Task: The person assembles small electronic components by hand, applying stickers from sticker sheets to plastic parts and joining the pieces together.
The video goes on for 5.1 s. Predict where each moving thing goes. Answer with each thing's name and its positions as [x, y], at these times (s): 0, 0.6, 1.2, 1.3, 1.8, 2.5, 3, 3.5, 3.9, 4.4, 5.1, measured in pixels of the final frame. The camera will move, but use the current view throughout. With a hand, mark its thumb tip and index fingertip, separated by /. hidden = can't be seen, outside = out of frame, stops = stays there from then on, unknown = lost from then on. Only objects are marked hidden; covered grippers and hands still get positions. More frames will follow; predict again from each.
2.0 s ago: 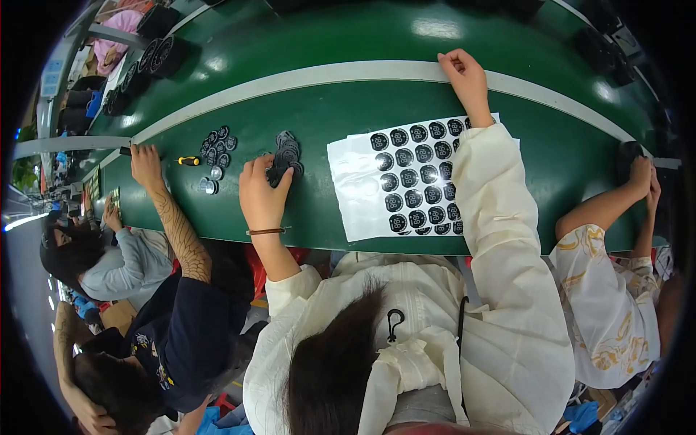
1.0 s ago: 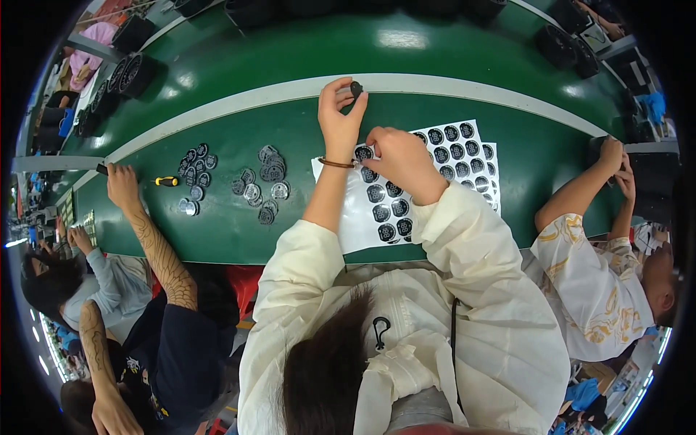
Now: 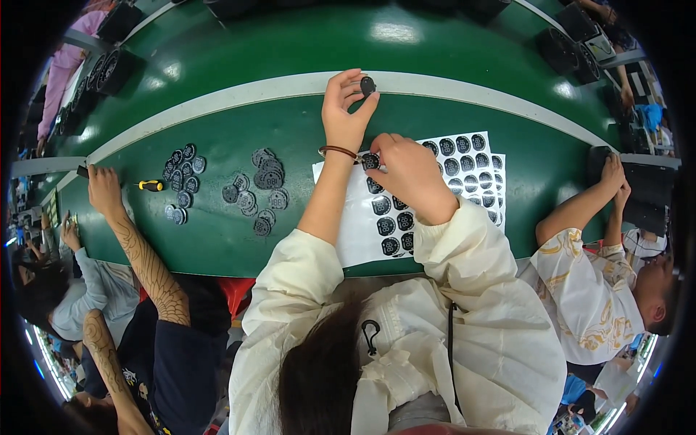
dark round plastic part: [368, 85] [374, 91] [398, 109] [400, 111] [405, 103] [409, 106] [421, 125] [422, 125] [420, 129] [417, 113] [413, 116]
round black display sticker: [371, 162] [375, 163] [405, 114] [406, 115] [414, 108] [421, 111] [427, 124] [425, 125] [420, 128] [418, 113] [414, 116]
left hand: [378, 96]/[359, 70] [382, 100]/[363, 72] [397, 125]/[401, 84] [401, 127]/[403, 85] [403, 120]/[397, 88] [404, 125]/[404, 89] [409, 138]/[420, 108] [409, 140]/[421, 111] [407, 141]/[419, 116] [415, 130]/[412, 96] [413, 130]/[410, 105]
right hand: [375, 170]/[379, 152] [382, 167]/[386, 150] [413, 115]/[412, 111] [414, 115]/[413, 112] [423, 107]/[420, 104] [425, 118]/[435, 90] [432, 129]/[443, 101] [429, 130]/[440, 103] [425, 127]/[435, 106] [432, 119]/[432, 118] [424, 119]/[423, 123]

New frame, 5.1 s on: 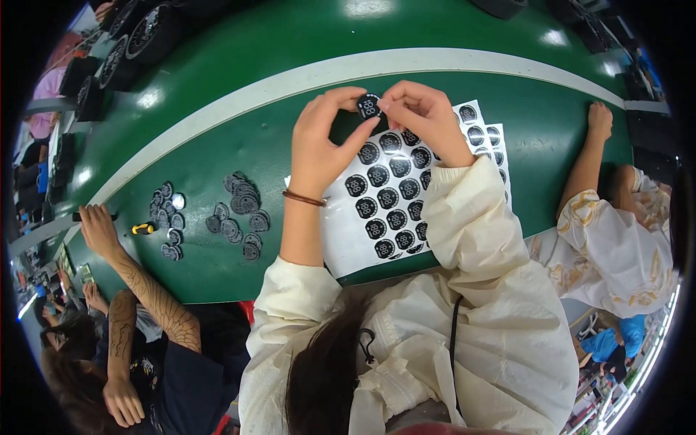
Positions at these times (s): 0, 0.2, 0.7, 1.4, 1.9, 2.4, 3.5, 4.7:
dark round plastic part: [370, 105] [364, 102] [349, 115] [298, 117] [279, 137] stops
dark round plastic part: hidden hidden hidden hidden hidden [229, 213] [326, 143] [350, 151]
round black display sticker: [370, 105] [364, 102] [349, 115] [298, 117] [279, 137] stops
left hand: [373, 122]/[362, 93] [370, 115]/[356, 92] [359, 126]/[340, 108] [311, 123]/[292, 112] [261, 160]/[233, 140] [243, 210]/[221, 201] [321, 140]/[313, 117] [339, 158]/[330, 131]
right hand: [383, 106]/[384, 110] [377, 100]/[377, 106] [381, 108]/[379, 112] [370, 93]/[367, 98] [370, 100]/[366, 103] [369, 105]/[364, 106] [358, 195]/[355, 179] [366, 191]/[360, 157]

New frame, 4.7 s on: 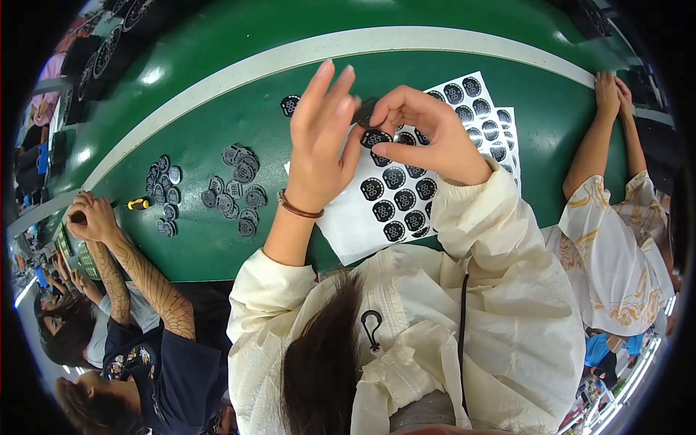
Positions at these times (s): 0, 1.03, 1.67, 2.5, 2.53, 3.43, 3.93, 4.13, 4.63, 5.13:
dark round plastic part: [365, 112] [379, 114] [379, 117] [383, 119] [383, 119] [382, 117] [374, 115] [375, 116] [334, 108] [292, 104]
round black display sticker: [375, 140] [376, 124] [383, 120] [384, 120] [384, 120] [382, 117] [374, 115] [375, 116] [334, 108] [292, 104]
left hand: [355, 122]/[346, 84] [375, 139]/[365, 101] [375, 136]/[369, 99] [381, 141]/[373, 105] [382, 141]/[373, 105] [378, 135]/[371, 105] [375, 134]/[359, 96] [374, 136]/[359, 100] [334, 123]/[322, 96] [232, 150]/[216, 142]
right hand: [381, 155]/[376, 120] [404, 131]/[405, 106] [397, 123]/[397, 106] [398, 122]/[397, 105] [398, 122]/[397, 105] [395, 116]/[399, 102] [393, 115]/[393, 112] [393, 118]/[393, 114] [380, 106]/[380, 107] [403, 138]/[399, 122]

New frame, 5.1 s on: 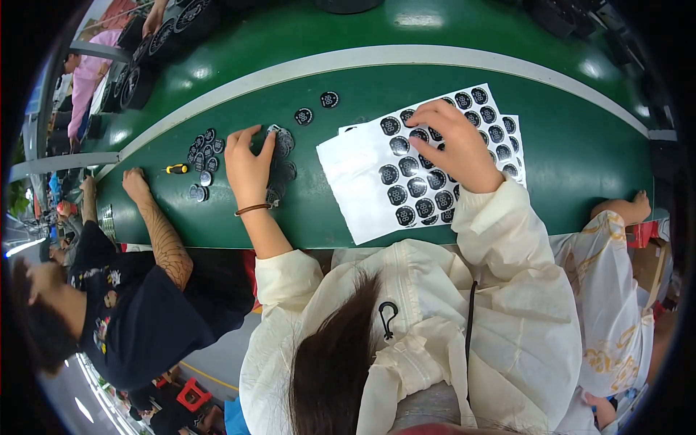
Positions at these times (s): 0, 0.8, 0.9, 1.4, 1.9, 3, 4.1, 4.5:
dark round plastic part: [271, 132] [262, 134] [262, 130] [323, 127] [366, 134] [390, 144] [393, 147] [394, 148]
round black display sticker: [388, 174] [390, 176] [389, 174] [391, 147] [394, 133] [391, 143] stops
left hand: [270, 136]/[257, 127] [261, 135]/[256, 134] [258, 133]/[251, 133] [315, 133]/[308, 129] [360, 137]/[354, 128] [395, 163]/[378, 132] [396, 162]/[382, 134] [393, 161]/[383, 135]
right hand: [416, 137]/[414, 123] [399, 177]/[397, 161] [400, 175]/[397, 160] [397, 161]/[406, 149] [402, 142]/[404, 114] [403, 144]/[409, 126] [401, 146]/[408, 140] [403, 149]/[412, 147]

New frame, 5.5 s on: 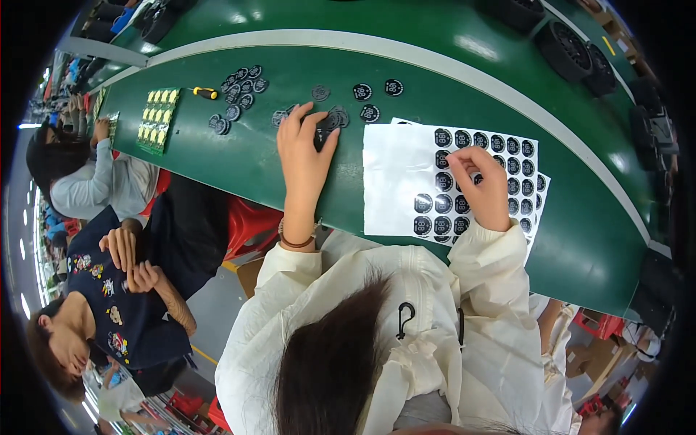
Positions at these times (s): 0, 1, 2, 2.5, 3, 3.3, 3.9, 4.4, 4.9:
dark round plastic part: [324, 126] [403, 162] [422, 160] [439, 163] [436, 158] [433, 157] [442, 167] stops
round black display sticker: [423, 203] [421, 204] [443, 129] [450, 139] [456, 149] [452, 157] [444, 168] stops
left hand: [336, 134]/[323, 116] [401, 169]/[399, 161] [421, 174]/[420, 142] [434, 182]/[433, 148] [431, 177]/[429, 143] [429, 176]/[426, 141] [439, 185]/[441, 148] stops
right hand: [452, 163]/[455, 161] [425, 209]/[429, 191] [434, 163]/[455, 129] [442, 169]/[461, 136] [460, 158]/[468, 139] [459, 158]/[466, 143] [452, 173]/[466, 165] [451, 174]/[463, 169] [449, 172]/[460, 168]

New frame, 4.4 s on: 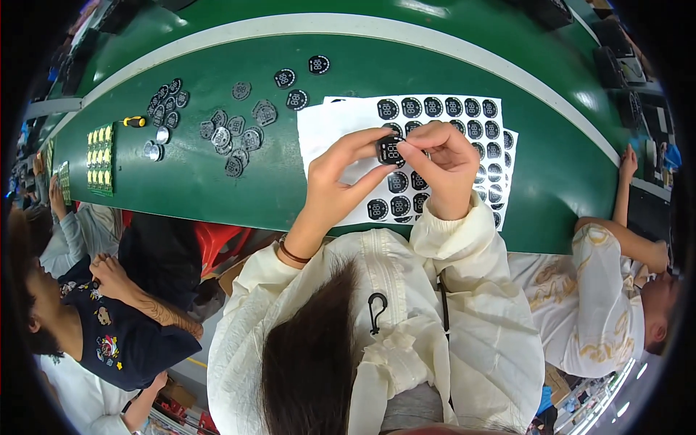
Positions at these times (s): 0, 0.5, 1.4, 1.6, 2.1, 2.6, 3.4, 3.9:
dark round plastic part: [389, 150] [390, 147] [385, 147] [387, 149] [383, 144] [383, 145] [331, 98] [308, 103]
round black display sticker: [390, 150] [390, 147] [385, 147] [387, 149] [383, 144] [383, 145] [331, 98] [308, 103]
left hand: [390, 167]/[384, 130] [388, 165]/[384, 129] [383, 159]/[381, 129] [381, 161]/[382, 131] [383, 163]/[375, 122] [384, 163]/[373, 121] [334, 119]/[321, 88] [276, 123]/[256, 102]
right hand: [400, 151]/[413, 144] [398, 149]/[410, 143] [392, 149]/[401, 142] [394, 143]/[404, 135] [401, 138]/[406, 137] [396, 142]/[398, 141] [394, 136]/[392, 132] [390, 140]/[390, 137]

